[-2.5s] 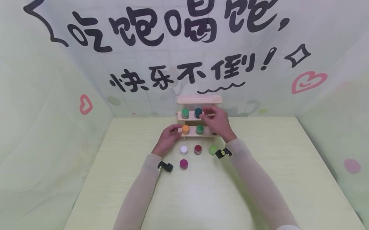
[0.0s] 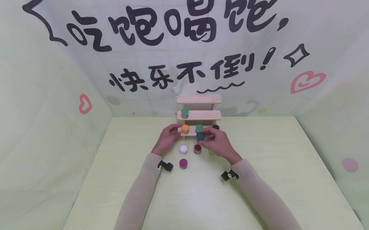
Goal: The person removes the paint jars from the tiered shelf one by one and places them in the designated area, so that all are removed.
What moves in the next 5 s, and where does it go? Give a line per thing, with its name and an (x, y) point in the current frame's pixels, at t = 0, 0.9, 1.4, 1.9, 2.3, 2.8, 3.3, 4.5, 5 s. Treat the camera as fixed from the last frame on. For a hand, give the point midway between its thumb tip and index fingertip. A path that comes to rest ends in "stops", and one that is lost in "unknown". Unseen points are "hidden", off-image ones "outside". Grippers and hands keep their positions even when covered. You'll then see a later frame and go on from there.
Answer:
dark teal paint jar: (200, 137) (200, 156) (199, 161) stops
right hand: (200, 138) (200, 158) (199, 163) (200, 166) (200, 165) (199, 158) (199, 150) (195, 126) (193, 118)

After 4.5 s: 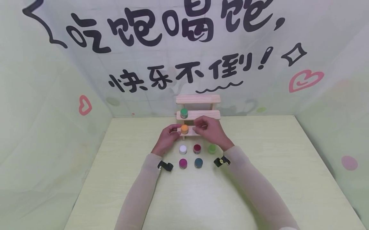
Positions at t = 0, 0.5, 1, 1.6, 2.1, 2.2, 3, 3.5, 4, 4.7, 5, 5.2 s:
green paint jar: (184, 113) (184, 113) (184, 113) (184, 113) (187, 114) (187, 115) (197, 122) (202, 129) (205, 136) (211, 147) (212, 153) (213, 157)
right hand: (194, 126) (192, 118) (185, 113) (183, 114) (186, 115) (187, 115) (196, 122) (201, 130) (204, 137) (212, 148) (213, 154) (214, 159)

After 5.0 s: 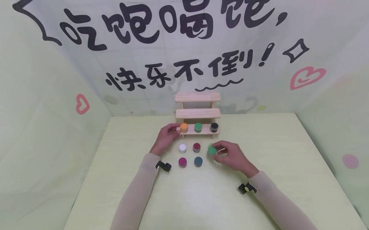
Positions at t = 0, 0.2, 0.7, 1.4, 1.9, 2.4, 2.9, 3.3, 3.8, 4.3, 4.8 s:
green paint jar: (212, 152) (213, 156) (214, 162) stops
right hand: (213, 154) (214, 158) (215, 164) (216, 161) (217, 151) (219, 136) (219, 126) (217, 126) (213, 127) (214, 127) (213, 131)

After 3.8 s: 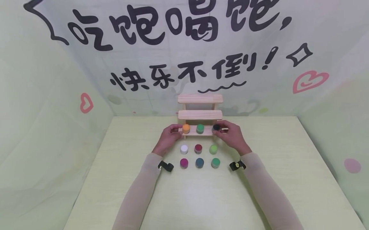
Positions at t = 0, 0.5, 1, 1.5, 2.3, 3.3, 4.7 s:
black paint jar: (216, 128) (216, 129) (215, 133) (213, 137) (202, 149) (187, 167) (183, 178)
right hand: (216, 128) (216, 129) (215, 133) (212, 137) (200, 151) (185, 169) (183, 179)

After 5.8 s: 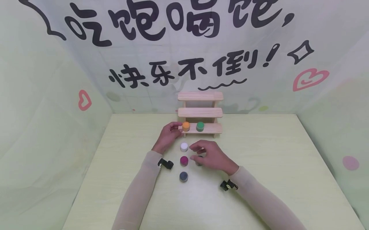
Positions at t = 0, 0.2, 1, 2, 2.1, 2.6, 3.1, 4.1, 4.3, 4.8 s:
green paint jar: (200, 127) (200, 127) (200, 127) (201, 127) (201, 127) (202, 128) (203, 132) (202, 144) (202, 148) (203, 157)
right hand: (191, 155) (193, 149) (201, 128) (200, 127) (200, 128) (202, 128) (202, 132) (202, 145) (202, 149) (202, 159)

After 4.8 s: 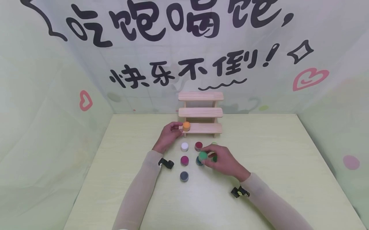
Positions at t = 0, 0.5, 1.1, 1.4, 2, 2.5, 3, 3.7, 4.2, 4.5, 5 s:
green paint jar: (203, 157) (202, 165) (201, 175) stops
right hand: (202, 158) (201, 168) (201, 178) (202, 179) (202, 179) (202, 174) (202, 163) (197, 146) (193, 136) (191, 130) (187, 126)

